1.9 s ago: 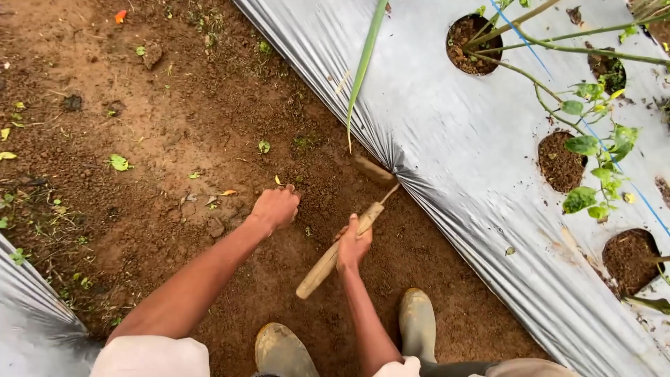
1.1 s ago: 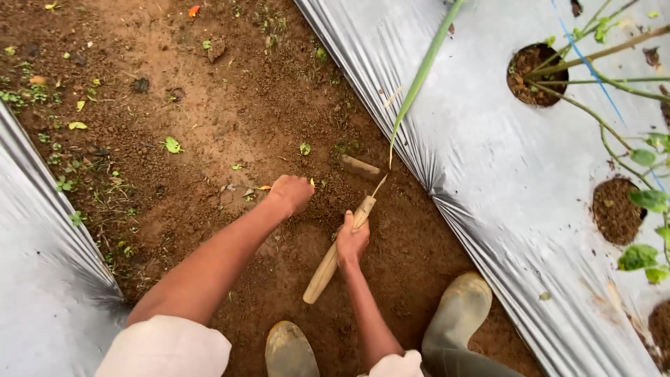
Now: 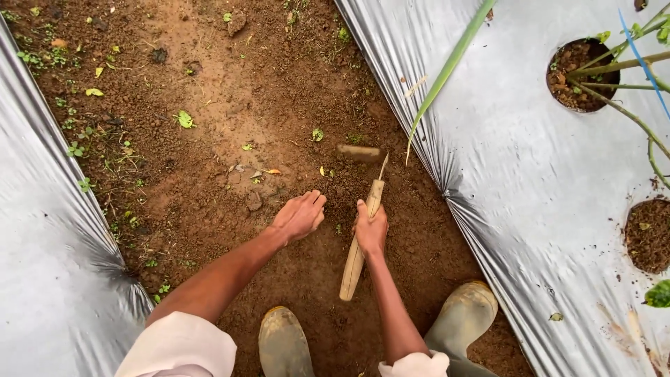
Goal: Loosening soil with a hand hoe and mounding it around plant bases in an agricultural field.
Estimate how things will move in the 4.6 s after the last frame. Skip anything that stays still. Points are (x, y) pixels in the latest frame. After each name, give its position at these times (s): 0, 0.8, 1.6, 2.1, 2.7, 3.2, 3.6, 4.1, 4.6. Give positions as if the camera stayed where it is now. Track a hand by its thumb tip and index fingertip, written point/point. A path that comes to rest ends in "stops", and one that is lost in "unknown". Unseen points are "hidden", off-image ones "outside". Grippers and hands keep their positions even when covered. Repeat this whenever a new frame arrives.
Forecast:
hand hoe with wooden handle: (372, 204) (374, 168) (361, 202) (350, 169) (380, 205) (359, 198) (362, 200) (376, 214) (351, 212)
left hand: (320, 211)/(317, 206) (323, 208)/(312, 183) (296, 212)/(293, 190) (322, 228)/(327, 215) (326, 182)/(323, 170) (292, 206)/(296, 201) (293, 220)/(296, 199) (257, 213)/(274, 192) (284, 221)/(298, 202)
right hand: (360, 201)/(361, 210) (362, 170)/(364, 178) (349, 201)/(351, 214) (337, 164)/(338, 176) (371, 201)/(368, 213) (348, 195)/(348, 209) (352, 197)/(352, 209) (364, 213)/(369, 226) (339, 211)/(344, 223)

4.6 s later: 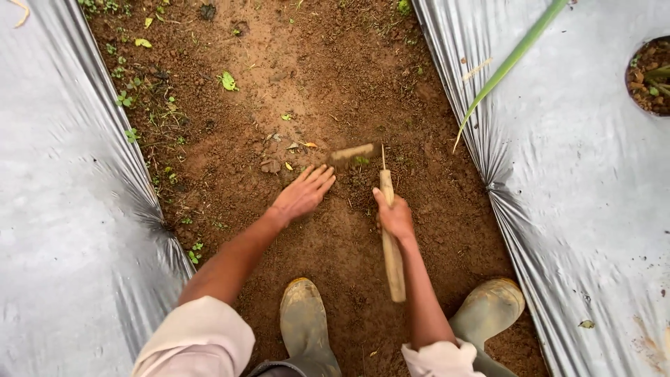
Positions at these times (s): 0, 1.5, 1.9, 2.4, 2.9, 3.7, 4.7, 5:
hand hoe with wooden handle: (387, 195) (406, 186) (418, 156) (418, 152) (407, 149) (400, 170) (425, 248) (432, 245)
handful of loose brown soil: hidden hidden hidden hidden hidden (398, 171) (398, 171) (416, 174)
left hand: (318, 197)/(334, 179) (352, 179)/(358, 158) (367, 190)/(369, 167) (369, 190)/(370, 167) (369, 191)/(370, 167) (339, 167)/(335, 148) (356, 172)/(347, 156) (372, 176)/(368, 159)
right hand: (375, 193)/(377, 205) (396, 180)/(394, 187) (408, 155)/(409, 161) (405, 149)/(407, 157) (398, 142)/(393, 154) (388, 166)/(389, 178) (434, 239)/(437, 245) (420, 207)/(415, 203)

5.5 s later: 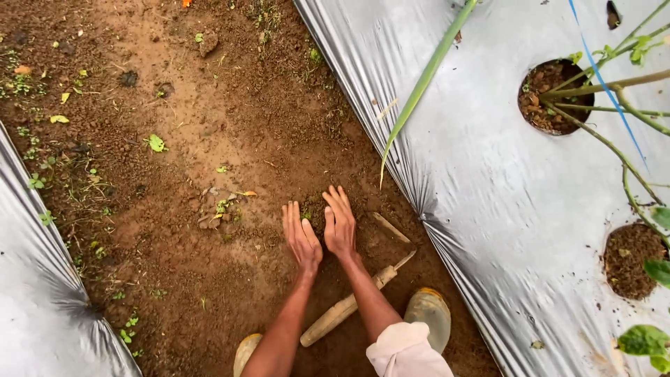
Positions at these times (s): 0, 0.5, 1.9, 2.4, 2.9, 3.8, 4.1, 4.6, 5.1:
handful of loose brown soil: (315, 215) (313, 211) (459, 179) (506, 119) (512, 33) (631, 60) (627, 70) (669, 41) (662, 41)
left hand: (302, 220)/(296, 203) (298, 212)/(303, 197) (349, 123)/(351, 103) (376, 117)/(369, 108) (405, 72)/(399, 70) (548, 41)/(539, 56) (561, 36)/(548, 56) (585, 17)/(568, 47) (558, 23)/(593, 23)
right hand: (331, 206)/(324, 193) (321, 212)/(309, 201) (428, 155)/(414, 142) (467, 122)/(452, 110) (492, 97)/(483, 84) (567, 123)/(570, 109) (569, 130)/(559, 131) (626, 115)/(600, 104) (607, 131)/(596, 113)

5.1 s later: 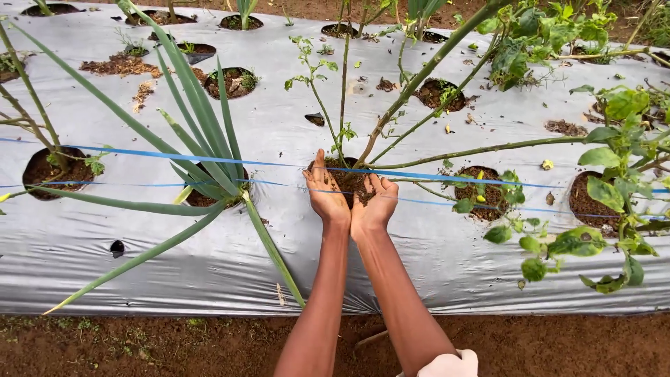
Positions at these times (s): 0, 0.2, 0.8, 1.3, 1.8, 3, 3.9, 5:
left hand: (302, 170)/(315, 148) (319, 171)/(332, 151) (352, 182)/(347, 166) (344, 190)/(337, 169) (352, 200)/(336, 178) (339, 175)/(344, 164) (333, 195)/(335, 182) (327, 196)/(333, 175)
right hand: (388, 178)/(372, 171) (375, 175)/(364, 161) (365, 194)/(361, 181) (358, 199)/(353, 190) (358, 203)/(354, 193) (351, 202)/(352, 192) (358, 197)/(356, 192) (346, 204)/(344, 197)

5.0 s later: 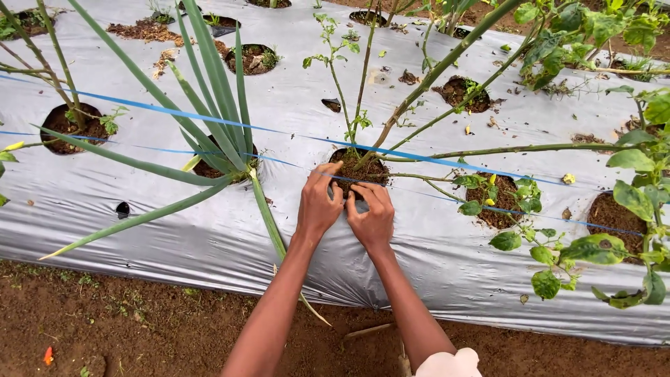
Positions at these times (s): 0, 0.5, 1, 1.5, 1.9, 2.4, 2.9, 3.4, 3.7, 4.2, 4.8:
left hand: (334, 183)/(343, 163) (345, 171)/(344, 156) (358, 171)/(345, 142) (349, 175)/(346, 165) (349, 199)/(343, 184) (341, 191)/(341, 180) (345, 186)/(356, 175) (347, 189)/(353, 175) (329, 192)/(326, 178) (337, 182)/(334, 158) (360, 180)/(350, 157)
right hand: (353, 194)/(351, 187) (362, 193)/(357, 188) (362, 195)/(357, 193) (366, 196)/(361, 185) (368, 194)/(363, 180) (361, 193)/(359, 181) (350, 191)/(349, 185) (367, 192)/(365, 179) (362, 193)/(361, 182) stops

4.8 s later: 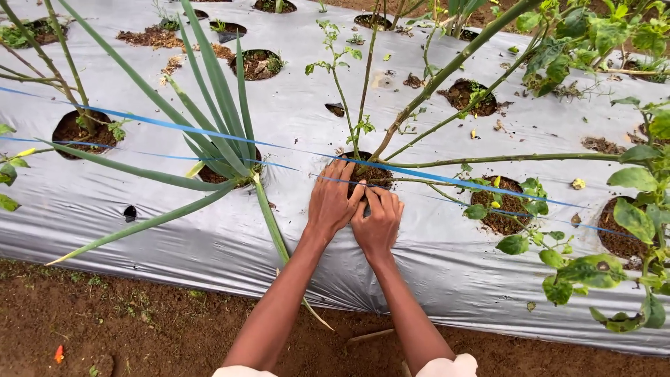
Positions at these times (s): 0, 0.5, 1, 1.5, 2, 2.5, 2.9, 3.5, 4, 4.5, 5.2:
hand hoe with wooden handle: (373, 335) (373, 335) (373, 335) (373, 335) (373, 335) (373, 335) (373, 335) (373, 335) (373, 335) (373, 335) outside
left hand: (364, 184)/(354, 162) (364, 186)/(346, 169) (353, 185)/(352, 165) (350, 181)/(343, 170) (346, 197)/(350, 186) (355, 201)/(355, 195) (350, 200)/(351, 194) (337, 202)/(338, 190) (290, 284)/(286, 270) (301, 346)/(297, 335) outside
right hand: (368, 201)/(364, 191) (369, 201)/(364, 192) (368, 201)/(362, 190) (367, 200)/(367, 182) (371, 200)/(363, 193) (374, 200)/(369, 190) (365, 201)/(362, 187) (373, 195)/(370, 185) (346, 253)/(353, 245) (373, 364)/(371, 354) (401, 374)/(418, 369)

